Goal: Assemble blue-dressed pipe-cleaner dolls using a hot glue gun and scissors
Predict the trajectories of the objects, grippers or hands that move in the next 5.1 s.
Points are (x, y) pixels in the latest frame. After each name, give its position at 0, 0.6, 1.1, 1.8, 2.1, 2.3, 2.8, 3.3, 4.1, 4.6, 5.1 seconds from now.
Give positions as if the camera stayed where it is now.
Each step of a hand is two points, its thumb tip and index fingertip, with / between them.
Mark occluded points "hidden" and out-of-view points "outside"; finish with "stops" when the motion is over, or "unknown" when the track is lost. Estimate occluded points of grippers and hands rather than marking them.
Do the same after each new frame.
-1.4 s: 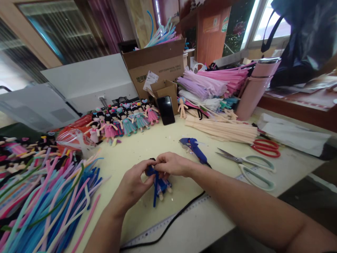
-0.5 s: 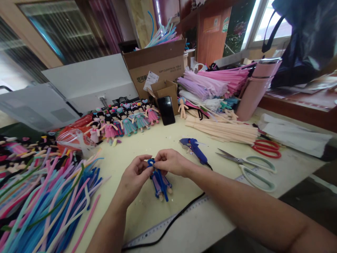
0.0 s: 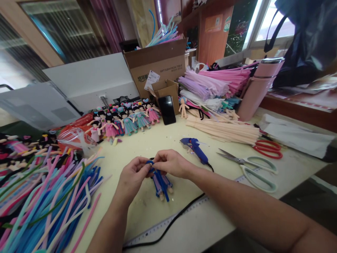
blue pipe cleaner: (155, 170) (155, 166) (156, 166) (151, 168) (151, 169) (152, 169) (151, 167) (153, 168) (152, 162) stops
right hand: (154, 167)/(155, 167) (154, 161)/(155, 158) (155, 157)/(155, 159) (154, 159)/(153, 159) (154, 158)/(152, 161) (154, 159)/(151, 162) (154, 160)/(152, 161) (156, 162)/(153, 162) (159, 161)/(153, 156) (158, 160)/(152, 158) (157, 161)/(157, 162)

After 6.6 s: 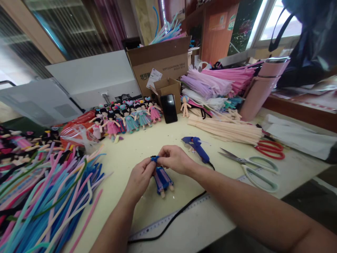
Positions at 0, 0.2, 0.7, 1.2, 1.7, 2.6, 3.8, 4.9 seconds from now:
blue pipe cleaner: (154, 160) (155, 159) (154, 158) (154, 158) (154, 158) (154, 158) (154, 164) (156, 167)

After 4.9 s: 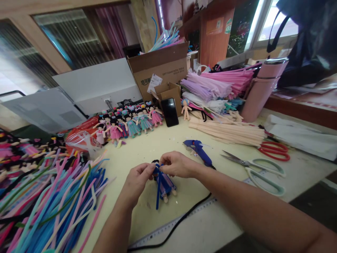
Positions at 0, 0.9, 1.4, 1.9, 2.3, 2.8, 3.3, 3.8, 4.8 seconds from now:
blue pipe cleaner: (158, 171) (158, 177) (154, 169) (149, 166) (144, 165) (145, 162) stops
white-handled scissors: (250, 167) (250, 167) (250, 167) (251, 167) (251, 169) (227, 207) (167, 222) (155, 193) (155, 187)
left hand: (156, 165)/(156, 176) (160, 178)/(158, 183) (153, 167)/(153, 170) (150, 166)/(148, 168) (146, 165)/(145, 166) (148, 163)/(146, 164) (148, 164)/(148, 164) (147, 163)/(147, 161) (148, 163)/(145, 162)
right hand: (163, 170)/(161, 171) (158, 178)/(161, 167) (161, 184)/(164, 181) (276, 179)/(258, 170) (277, 185)/(257, 168) (221, 235)/(205, 192) (164, 211)/(155, 216) (151, 176)/(144, 188) (148, 171)/(142, 181)

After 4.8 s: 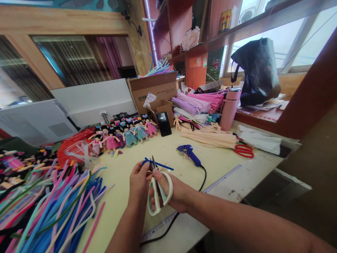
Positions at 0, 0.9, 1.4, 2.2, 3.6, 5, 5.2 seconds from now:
blue pipe cleaner: (149, 162) (150, 162) (146, 161) (153, 162) (156, 164) (149, 162) (149, 162)
white-handled scissors: (157, 181) (160, 183) (181, 181) (226, 163) stops
blue hot glue gun: (190, 153) (190, 153) (190, 153) (190, 153) (169, 151) stops
left hand: (151, 162)/(147, 163) (154, 163)/(151, 164) (150, 163)/(148, 163) (157, 163)/(155, 165) (157, 162)/(153, 167) (148, 160)/(146, 164) (147, 161)/(146, 164)
right hand: (152, 167)/(146, 178) (155, 167)/(149, 179) (173, 187)/(176, 181) (206, 158)/(204, 154) (166, 157)/(158, 157) (167, 157)/(170, 163) (167, 157)/(170, 163)

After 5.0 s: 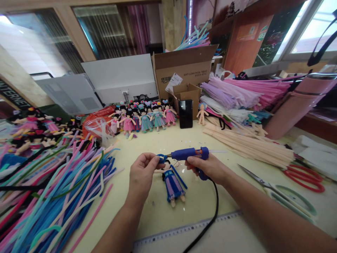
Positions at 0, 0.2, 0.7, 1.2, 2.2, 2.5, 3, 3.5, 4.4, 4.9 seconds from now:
blue pipe cleaner: (161, 158) (161, 158) (163, 158) (162, 159) (163, 158) (163, 158) (164, 154) (170, 158) (172, 161) (172, 162)
blue hot glue gun: (191, 155) (191, 155) (191, 154) (191, 154) (191, 154) (204, 143) (210, 148) stops
left hand: (160, 156)/(157, 159) (160, 157)/(158, 159) (161, 157)/(158, 160) (160, 157)/(158, 159) (160, 157)/(158, 160) (161, 157)/(159, 160) (163, 159)/(160, 161) (170, 161)/(167, 163) (172, 162)/(169, 164) (173, 163)/(169, 164)
right hand: (185, 159)/(187, 165) (185, 159)/(187, 165) (186, 158)/(187, 165) (186, 158)/(188, 165) (185, 158)/(188, 165) (197, 145)/(198, 150) (206, 162)/(211, 171) (174, 160)/(176, 163) (175, 163)/(176, 167) (176, 161)/(177, 160)

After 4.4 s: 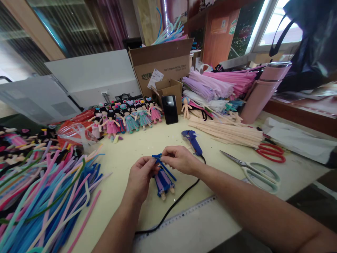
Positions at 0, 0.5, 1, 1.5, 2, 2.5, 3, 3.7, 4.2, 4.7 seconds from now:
blue pipe cleaner: (157, 158) (158, 158) (159, 161) (160, 161) (160, 161) (160, 163) (161, 164) (162, 163) (161, 164) (159, 164)

